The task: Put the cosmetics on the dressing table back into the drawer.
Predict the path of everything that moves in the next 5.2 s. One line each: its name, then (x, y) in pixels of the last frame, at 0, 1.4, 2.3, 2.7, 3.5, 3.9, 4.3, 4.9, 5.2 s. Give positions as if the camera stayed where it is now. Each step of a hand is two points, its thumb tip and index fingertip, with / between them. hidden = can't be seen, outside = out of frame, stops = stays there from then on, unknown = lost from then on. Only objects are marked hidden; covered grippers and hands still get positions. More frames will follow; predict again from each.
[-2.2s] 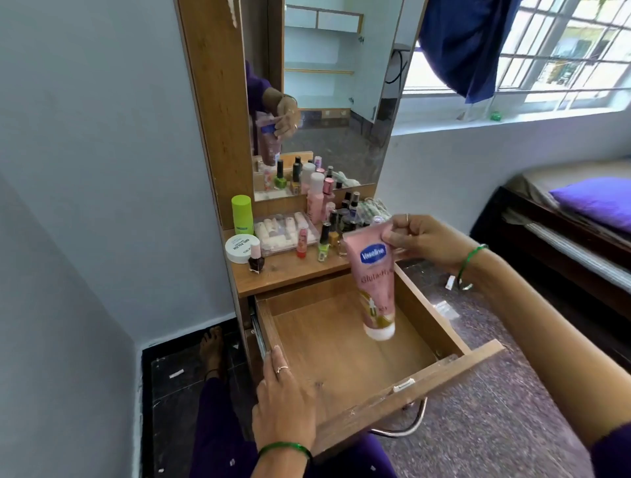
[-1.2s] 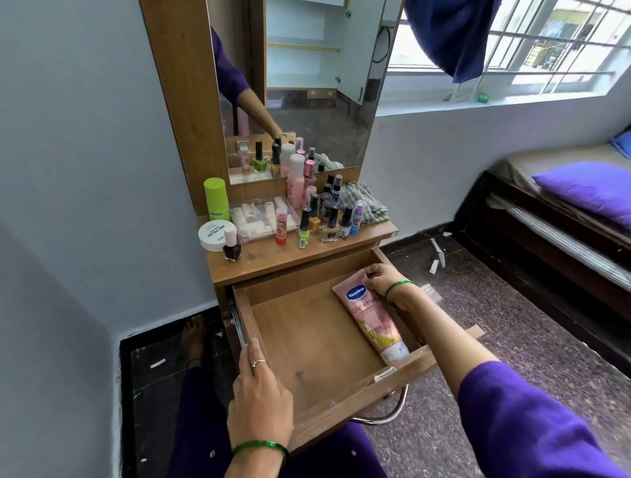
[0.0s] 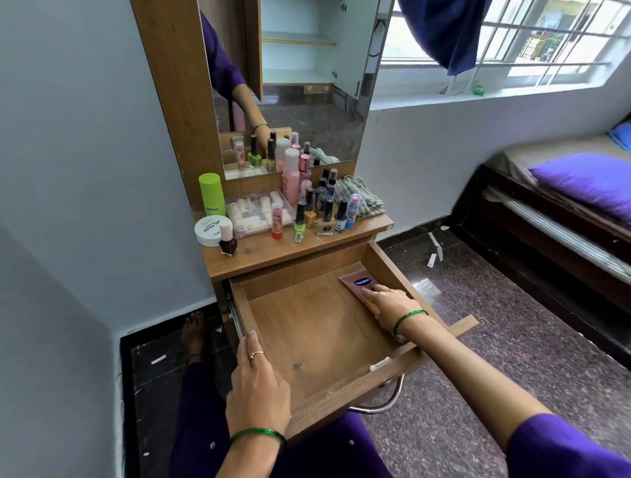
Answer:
pink bottle with pale cap: (291, 177) (291, 177) (292, 159) (310, 194) (270, 331) (270, 331) (265, 321) stops
left hand: (263, 362)/(246, 326) (265, 359)/(246, 321) (264, 361)/(243, 320) (262, 363)/(243, 323) (278, 357)/(245, 324) (266, 360)/(245, 324) stops
right hand: (380, 312)/(359, 285) (298, 157)/(295, 144) (296, 134)/(297, 125) (320, 161)/(326, 145) (258, 301)/(261, 300) (270, 346)/(267, 311) (276, 344)/(261, 312) (251, 258)/(249, 251) (213, 189)/(227, 180)

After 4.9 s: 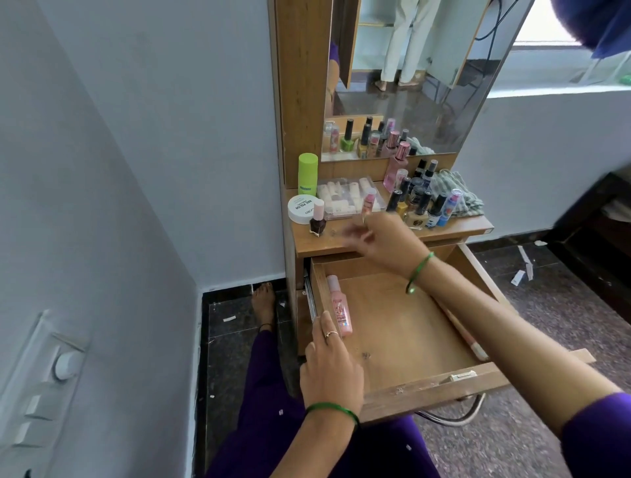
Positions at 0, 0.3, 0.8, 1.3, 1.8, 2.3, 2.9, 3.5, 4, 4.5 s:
lime green bottle: (308, 174) (308, 174) (306, 173) (322, 149) (381, 321) (368, 357) (364, 363) stops
right hand: (342, 240)/(340, 232) (314, 168)/(326, 161) (294, 171)/(317, 167) (315, 138)/(325, 142) (375, 308)/(390, 311) (357, 341)/(363, 342) (349, 352)/(364, 350) (340, 353)/(356, 348) (352, 264)/(358, 269) (332, 158)/(341, 159)

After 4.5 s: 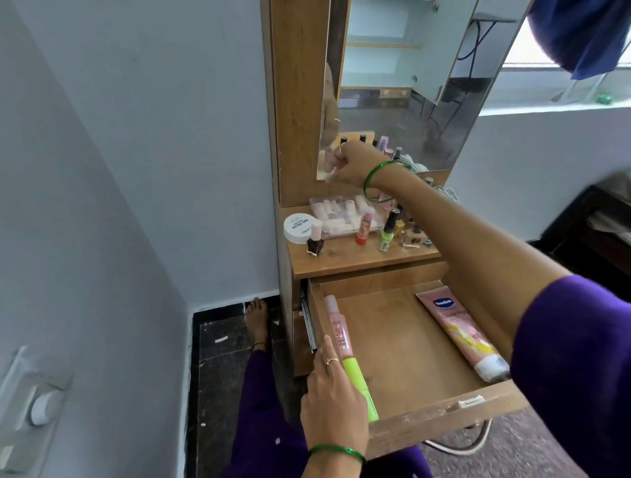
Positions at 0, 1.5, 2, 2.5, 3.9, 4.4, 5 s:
red-pink lip balm stick: (364, 229) (369, 312) (360, 307) (348, 293) stops
green nail polish bottle: (387, 235) (387, 235) (387, 235) (387, 235) (387, 265) (373, 297) (363, 297)
left hand: (350, 366)/(322, 325) (359, 373)/(333, 333) (348, 373)/(329, 331) (349, 372)/(326, 330) (355, 368)/(325, 324) stops
right hand: (329, 177)/(338, 179) (374, 316)/(371, 324) (360, 318)/(361, 318) (349, 306)/(352, 298) (389, 240)/(393, 244) (374, 285)/(374, 285) (368, 293)/(367, 277)

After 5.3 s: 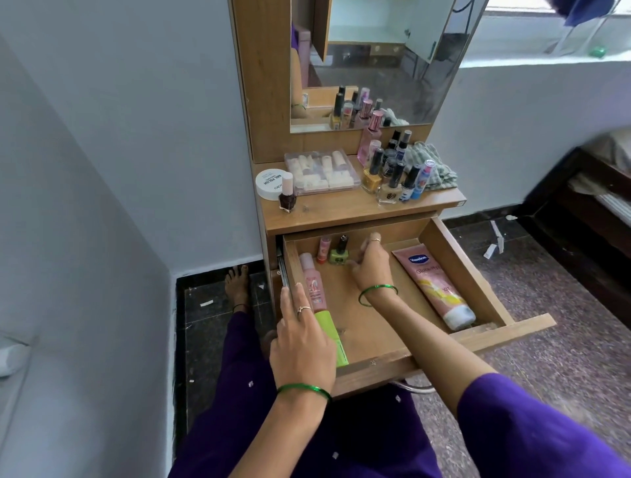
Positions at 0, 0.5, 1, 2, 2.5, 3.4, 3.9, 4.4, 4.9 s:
clear nail polish with black cap: (390, 189) (390, 189) (390, 189) (394, 192) (369, 251) (356, 252) stops
left hand: (315, 315)/(293, 276) (314, 312)/(289, 278) (311, 310)/(291, 278) (314, 313)/(298, 289) stops
right hand: (352, 264)/(362, 249) (343, 257)/(356, 248) (361, 250)/(367, 239) (406, 182)/(398, 176) (376, 244)/(366, 238) (351, 267)/(368, 255) (335, 259)/(355, 254) (344, 263)/(354, 255) (408, 191)/(406, 186)

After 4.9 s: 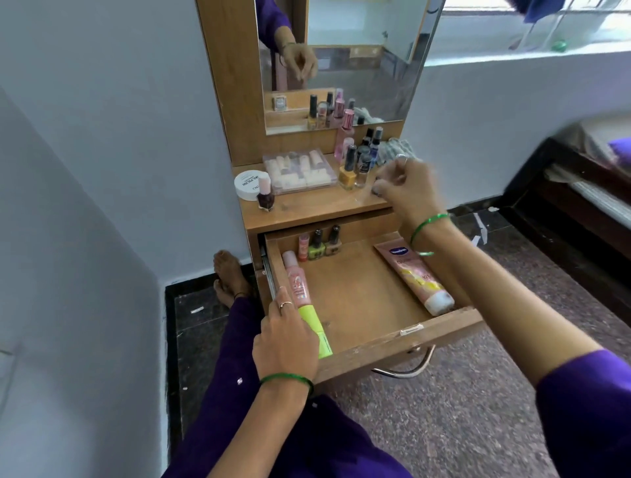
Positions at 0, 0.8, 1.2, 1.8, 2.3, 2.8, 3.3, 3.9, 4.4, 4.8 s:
orange nail polish bottle: (348, 172) (349, 184) (364, 251) (351, 241) stops
pink perfume bottle: (344, 136) (344, 136) (344, 136) (344, 136) (344, 136) (344, 136) (344, 136) (344, 136) (343, 137) (365, 98)
left hand: (296, 308)/(278, 281) (300, 308)/(280, 281) (297, 312)/(281, 284) (296, 308)/(279, 281) (298, 308)/(281, 281) (296, 307)/(281, 281) (300, 310)/(281, 282) (302, 307)/(285, 277) (304, 302)/(284, 267) (307, 304)/(284, 268)
right hand: (379, 185)/(377, 180) (352, 161)/(365, 167) (361, 231)/(376, 228) (353, 226)/(367, 231) (352, 255)/(365, 244) (346, 247)/(360, 238) (377, 221)/(375, 218) (355, 120)/(361, 117) (343, 119)/(352, 110) (372, 72)/(378, 70)

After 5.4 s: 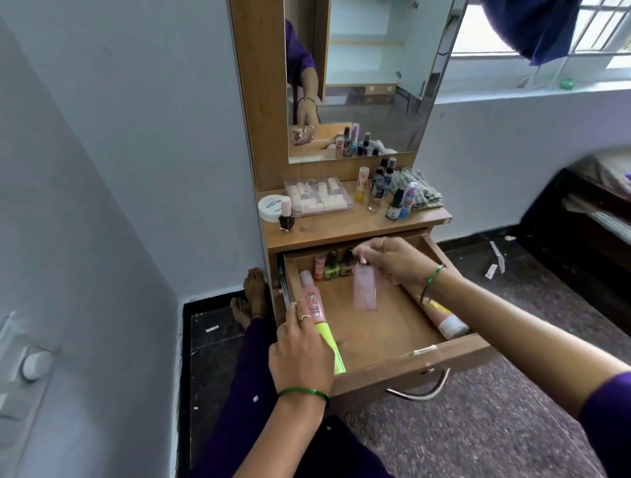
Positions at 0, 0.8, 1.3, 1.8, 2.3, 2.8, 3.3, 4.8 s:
pink perfume bottle: (365, 286) (336, 311) (335, 309) stops
dark nail polish with pale cap: (286, 217) (286, 217) (286, 217) (286, 217) (286, 217) (286, 216) (381, 267) (377, 258)
left hand: (330, 328)/(301, 297) (310, 326)/(299, 298) (312, 326)/(301, 298) (314, 328)/(302, 300) (313, 329)/(300, 298) (314, 326)/(300, 298) stops
right hand: (360, 250)/(355, 259) (322, 280)/(328, 290) (343, 329)/(330, 291) (339, 329)/(333, 285) (344, 312)/(335, 283) (280, 210)/(287, 202) (377, 262)/(389, 264) (377, 267)/(386, 259)

